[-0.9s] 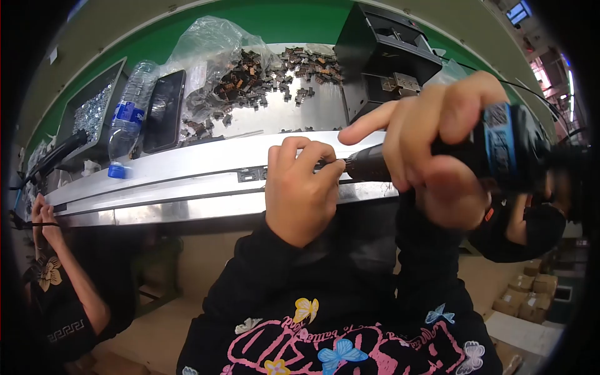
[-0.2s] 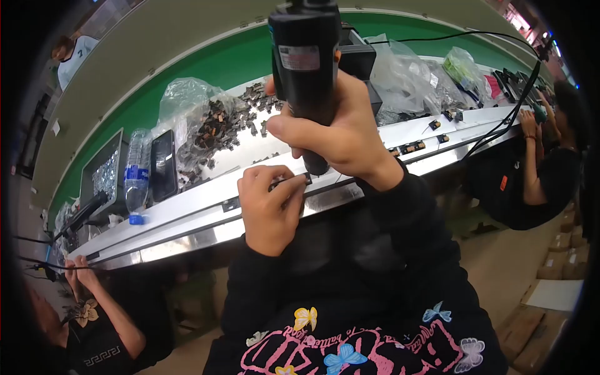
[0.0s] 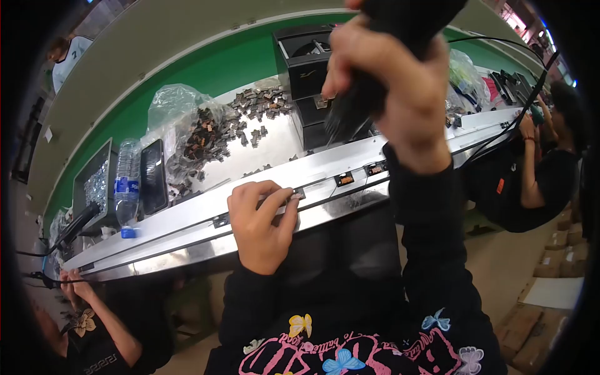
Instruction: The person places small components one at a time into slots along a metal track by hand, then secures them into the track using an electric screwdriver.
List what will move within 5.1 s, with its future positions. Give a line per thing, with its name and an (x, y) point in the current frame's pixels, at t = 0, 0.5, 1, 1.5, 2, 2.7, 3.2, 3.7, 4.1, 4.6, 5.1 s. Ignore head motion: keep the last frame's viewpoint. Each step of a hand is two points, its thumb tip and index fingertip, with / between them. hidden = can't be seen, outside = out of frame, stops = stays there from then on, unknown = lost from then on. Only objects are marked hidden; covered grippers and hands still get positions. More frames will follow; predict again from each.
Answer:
black electric screwdriver: (386, 52) (368, 38) (373, 39) (320, 114) (425, 101) (415, 179) (434, 193) (445, 194) (447, 185) (448, 185) hidden
right hand: (335, 34)/(340, 9) (352, 58)/(360, 32) (328, 26)/(337, 3) (269, 121)/(283, 72) (363, 102)/(373, 53) (391, 202)/(401, 169) (414, 212)/(423, 181) (413, 202)/(431, 179) (419, 193)/(431, 169) (417, 193)/(432, 169) unknown

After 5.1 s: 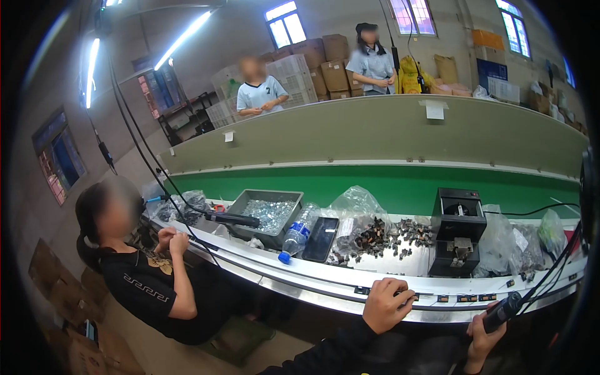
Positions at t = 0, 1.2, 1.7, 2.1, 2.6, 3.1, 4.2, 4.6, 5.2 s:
black electric screwdriver: hidden (497, 317) (515, 239) (482, 220) (459, 257) (444, 263) (431, 259) (434, 261) (421, 258)

